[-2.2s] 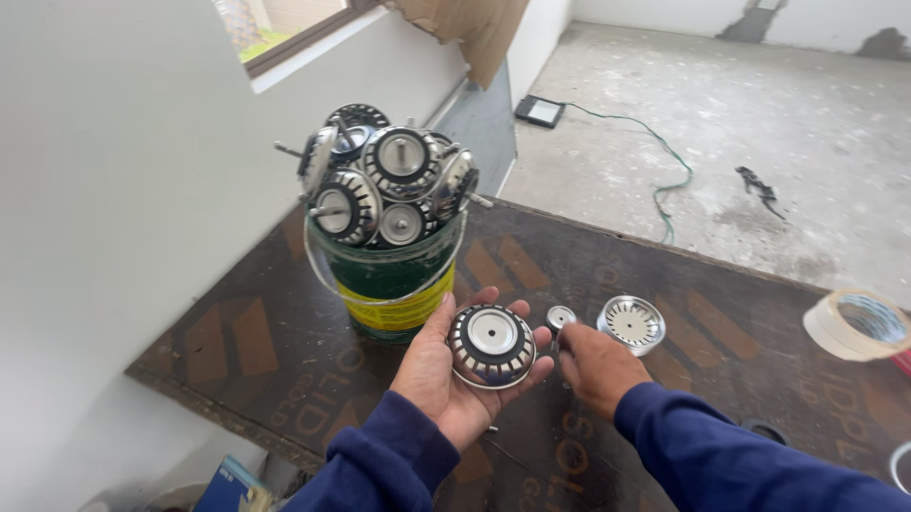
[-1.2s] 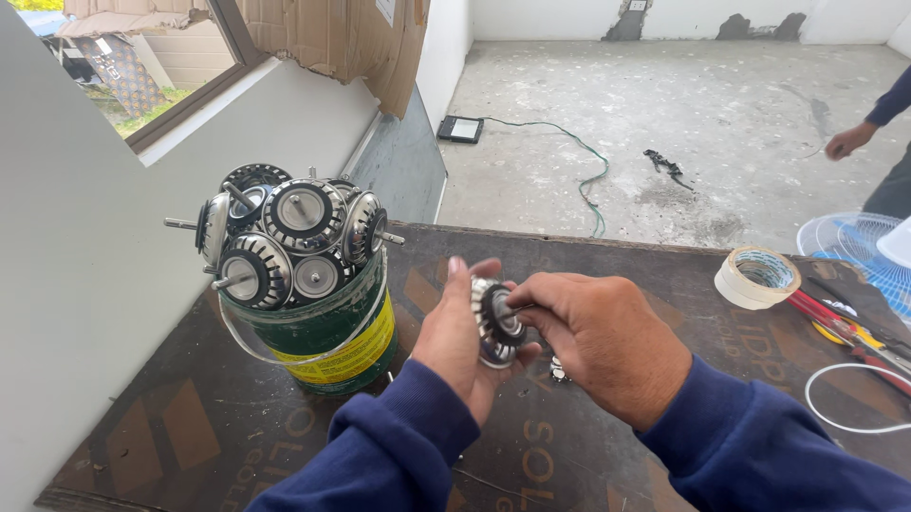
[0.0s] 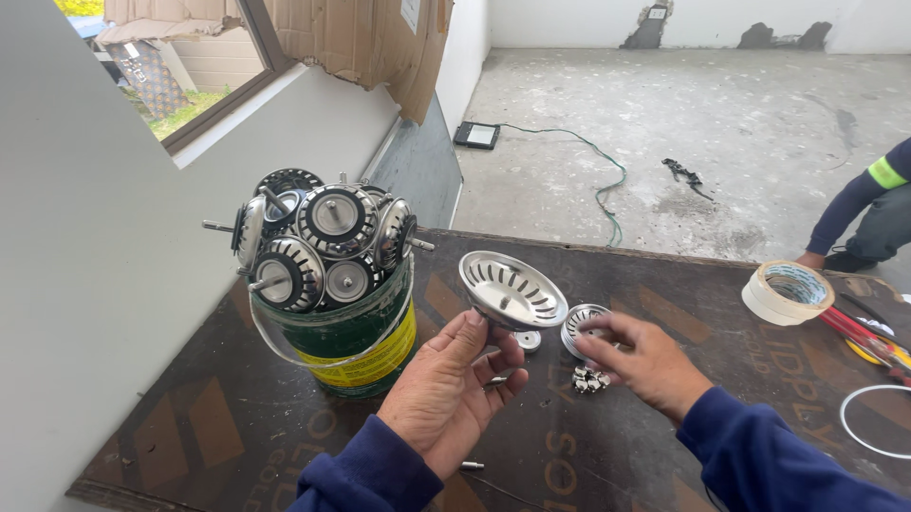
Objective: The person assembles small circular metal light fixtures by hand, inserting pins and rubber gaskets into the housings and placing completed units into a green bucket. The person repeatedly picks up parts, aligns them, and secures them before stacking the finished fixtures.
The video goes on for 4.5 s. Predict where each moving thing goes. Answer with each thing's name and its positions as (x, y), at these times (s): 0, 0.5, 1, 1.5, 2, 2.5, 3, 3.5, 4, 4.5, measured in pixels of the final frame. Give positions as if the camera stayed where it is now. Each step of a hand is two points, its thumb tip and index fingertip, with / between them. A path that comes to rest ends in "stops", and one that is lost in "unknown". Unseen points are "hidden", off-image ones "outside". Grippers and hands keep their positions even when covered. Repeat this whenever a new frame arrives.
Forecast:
round slotted metal housing with black gasket: (512, 290) (514, 281) (546, 284) (555, 300) (572, 330) (584, 342) (588, 342) (579, 336) stops
threaded metal pin: (505, 303) (503, 290) (530, 294) (522, 318) (537, 337) (544, 343) (553, 348) (544, 343) stops
small metal knob: hidden hidden (604, 258) (561, 301) (578, 322) (587, 330) (599, 341) (586, 331) (591, 339) (585, 333)
left hand: (472, 309)/(501, 318) (475, 297)/(506, 304) (498, 292)/(524, 317) (510, 301)/(527, 332) (520, 316)/(538, 352) (535, 320)/(556, 359) (536, 322)/(557, 363) (526, 318)/(548, 361) stops
right hand: (581, 352)/(581, 333) (611, 408)/(612, 392) (620, 285)/(604, 259) (578, 323)/(564, 288) (587, 342)/(575, 310) (592, 328)/(603, 344) (590, 353)/(566, 326) (589, 352)/(571, 325) (602, 361)/(591, 327) (597, 354)/(587, 325)

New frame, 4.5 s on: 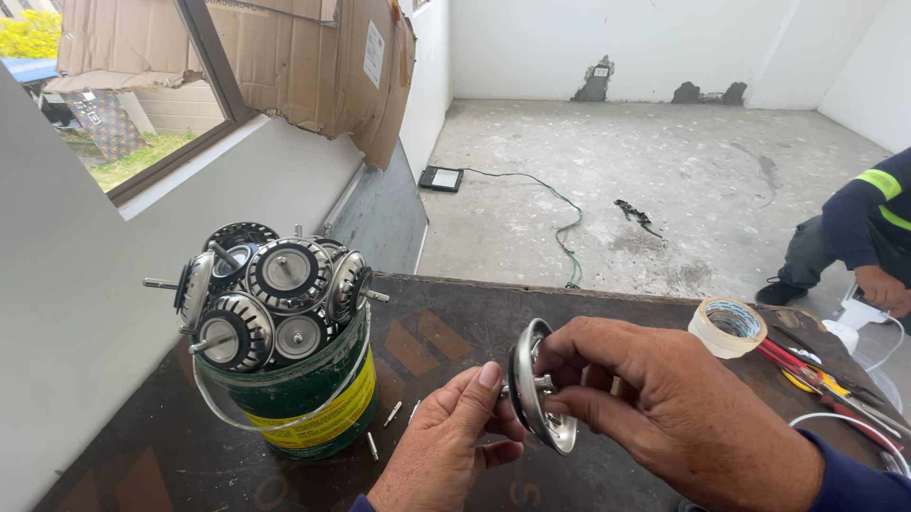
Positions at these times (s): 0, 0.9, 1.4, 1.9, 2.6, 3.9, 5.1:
round slotted metal housing with black gasket: (537, 387) (530, 385) (525, 391) (521, 396) (517, 402) (518, 417) (531, 410)
threaded metal pin: (505, 390) (498, 389) (496, 397) (495, 399) hidden (464, 402) (503, 419)
small metal knob: (544, 384) (541, 384) (534, 387) (528, 390) (519, 395) (517, 417) hidden
left hand: (486, 364)/(508, 406) (474, 365)/(499, 409) (473, 375)/(494, 414) (480, 388)/(497, 411) (478, 395)/(496, 412) (478, 393)/(480, 454) (490, 393)/(490, 445)
right hand: (556, 405)/(545, 375) (552, 400)/(532, 368) (546, 418)/(523, 371) (539, 408)/(520, 378) (528, 418)/(520, 395) (534, 434)/(514, 402) (535, 412)/(523, 407)

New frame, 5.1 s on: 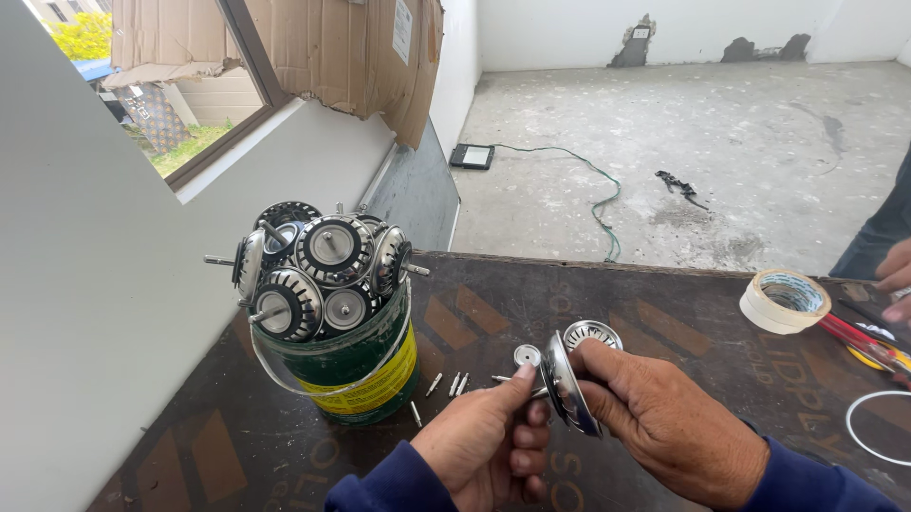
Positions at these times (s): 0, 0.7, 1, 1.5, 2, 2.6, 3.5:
round slotted metal housing with black gasket: (567, 384) (548, 387) (361, 212) (314, 224) (322, 229) (327, 240) (331, 234)
threaded metal pin: (538, 393) (416, 299) (370, 264) (301, 211) (309, 216) stops
left hand: (526, 366)/(527, 416) (536, 358)/(503, 375) (333, 190)/(314, 231) (299, 179)/(286, 205) (313, 187)/(282, 210) (336, 203)/(299, 197) (503, 364)/(512, 368)
right hand: (572, 384)/(559, 379) (546, 357)/(539, 394) (570, 359)/(562, 380) (570, 370)/(564, 390) (580, 368)/(572, 389) (584, 370)/(573, 389) (604, 377)/(600, 365)

